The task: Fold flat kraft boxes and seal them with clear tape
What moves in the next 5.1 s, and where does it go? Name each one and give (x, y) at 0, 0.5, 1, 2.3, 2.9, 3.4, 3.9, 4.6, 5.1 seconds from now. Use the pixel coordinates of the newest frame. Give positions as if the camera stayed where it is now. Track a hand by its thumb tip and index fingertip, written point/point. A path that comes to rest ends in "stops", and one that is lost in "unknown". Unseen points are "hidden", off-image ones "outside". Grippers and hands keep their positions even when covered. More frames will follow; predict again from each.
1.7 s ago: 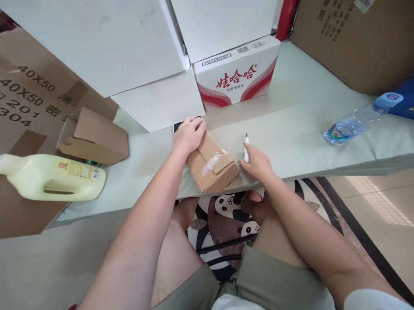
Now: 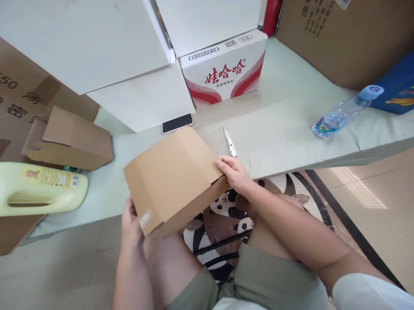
small kraft cardboard box: (175, 179) (167, 203) (162, 188) (307, 50) (275, 64) stops
small kraft cardboard box: (71, 140) (71, 140) (71, 140) (71, 140) (71, 140) (80, 150) (143, 171) (178, 173) (174, 175)
left hand: (145, 204)/(141, 199) (132, 209)/(134, 210) unknown
right hand: (214, 161)/(219, 171) (206, 175)/(212, 181) (207, 167)/(206, 164) (301, 68)/(311, 67) (173, 135)/(173, 129) (56, 166)/(42, 152) (120, 185)/(120, 188) (175, 176)/(172, 155) (178, 184)/(168, 167)

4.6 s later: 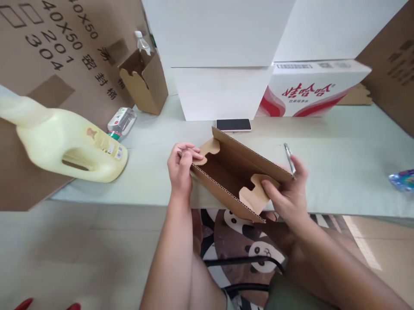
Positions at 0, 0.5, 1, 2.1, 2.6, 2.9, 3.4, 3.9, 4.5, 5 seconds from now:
white utility knife: (290, 157) (290, 157) (290, 157) (290, 157) (290, 160) (336, 142) (276, 176) (281, 179) (280, 178) (275, 175)
small kraft cardboard box: (238, 175) (230, 175) (196, 159) (217, 175) (226, 176) (257, 180) (257, 181) (253, 180) stops
left hand: (187, 148)/(192, 148) (213, 148)/(219, 144) (176, 146)/(181, 142) (207, 151)/(201, 145) (210, 153)/(205, 147) (230, 159)/(225, 151) (235, 161)/(234, 155) stops
right hand: (262, 181)/(275, 158) (277, 193)/(271, 170) (258, 197)/(254, 166) (275, 175)/(267, 165) (291, 168)/(287, 158) (318, 165)/(325, 154) (281, 188)/(268, 177) (275, 182)/(264, 181) (275, 180)/(265, 182) (269, 177)/(258, 176)

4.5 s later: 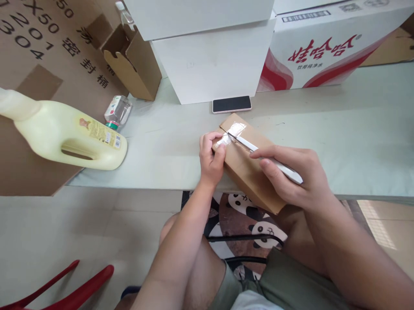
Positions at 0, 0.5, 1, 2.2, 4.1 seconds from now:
white utility knife: (267, 158) (263, 156) (270, 155) (277, 154) (302, 125)
small kraft cardboard box: (251, 164) (249, 164) (252, 165) (251, 165) (234, 152)
left hand: (223, 144)/(223, 138) (223, 144)/(222, 139) (223, 143)/(222, 138) (223, 143)/(221, 138) (186, 134)/(195, 138)
right hand: (260, 162)/(250, 164) (256, 159)/(245, 158) (259, 157)/(248, 156) (266, 152)/(255, 159) (280, 165)/(264, 144)

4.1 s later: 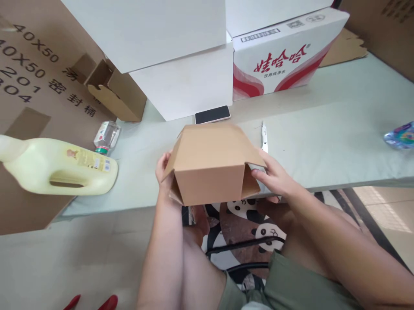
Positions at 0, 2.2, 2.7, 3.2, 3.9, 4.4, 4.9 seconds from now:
small kraft cardboard box: (212, 164) (209, 166) (219, 179) (229, 191) (201, 146) (216, 149) outside
left hand: (167, 152)/(177, 155) (174, 164)/(175, 167) unknown
right hand: (250, 171)/(237, 152) (279, 138)/(270, 150) unknown

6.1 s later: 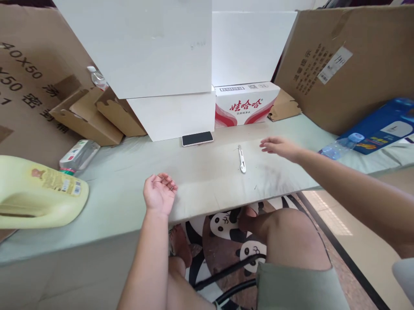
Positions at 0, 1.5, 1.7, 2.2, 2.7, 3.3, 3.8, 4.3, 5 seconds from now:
left hand: (155, 176)/(164, 177) (192, 188)/(194, 197) stops
right hand: (262, 145)/(260, 145) outside outside outside outside unknown

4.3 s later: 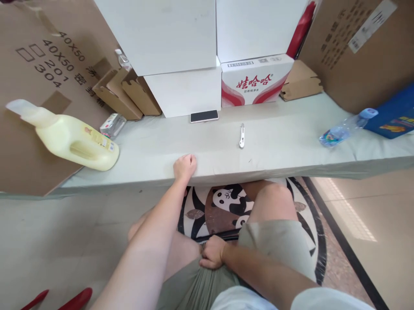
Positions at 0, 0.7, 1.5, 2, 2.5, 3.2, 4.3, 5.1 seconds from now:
small kraft cardboard box: (142, 95) (142, 95) (142, 95) (133, 88) (187, 144) (212, 141) (204, 145) (190, 136)
left hand: (192, 156)/(193, 163) (191, 155)/(194, 163) (151, 148)/(148, 157) (143, 155)/(139, 165) (133, 156)/(137, 154) (172, 148)/(179, 137) (178, 145)/(164, 131) (154, 142)/(160, 139)
right hand: (201, 268)/(209, 263) (193, 245)/(185, 242) (146, 114)/(144, 115) (128, 102)/(123, 99) (183, 128)/(186, 129) (237, 132)/(232, 122) (223, 137)/(228, 122) (214, 146)/(208, 135)

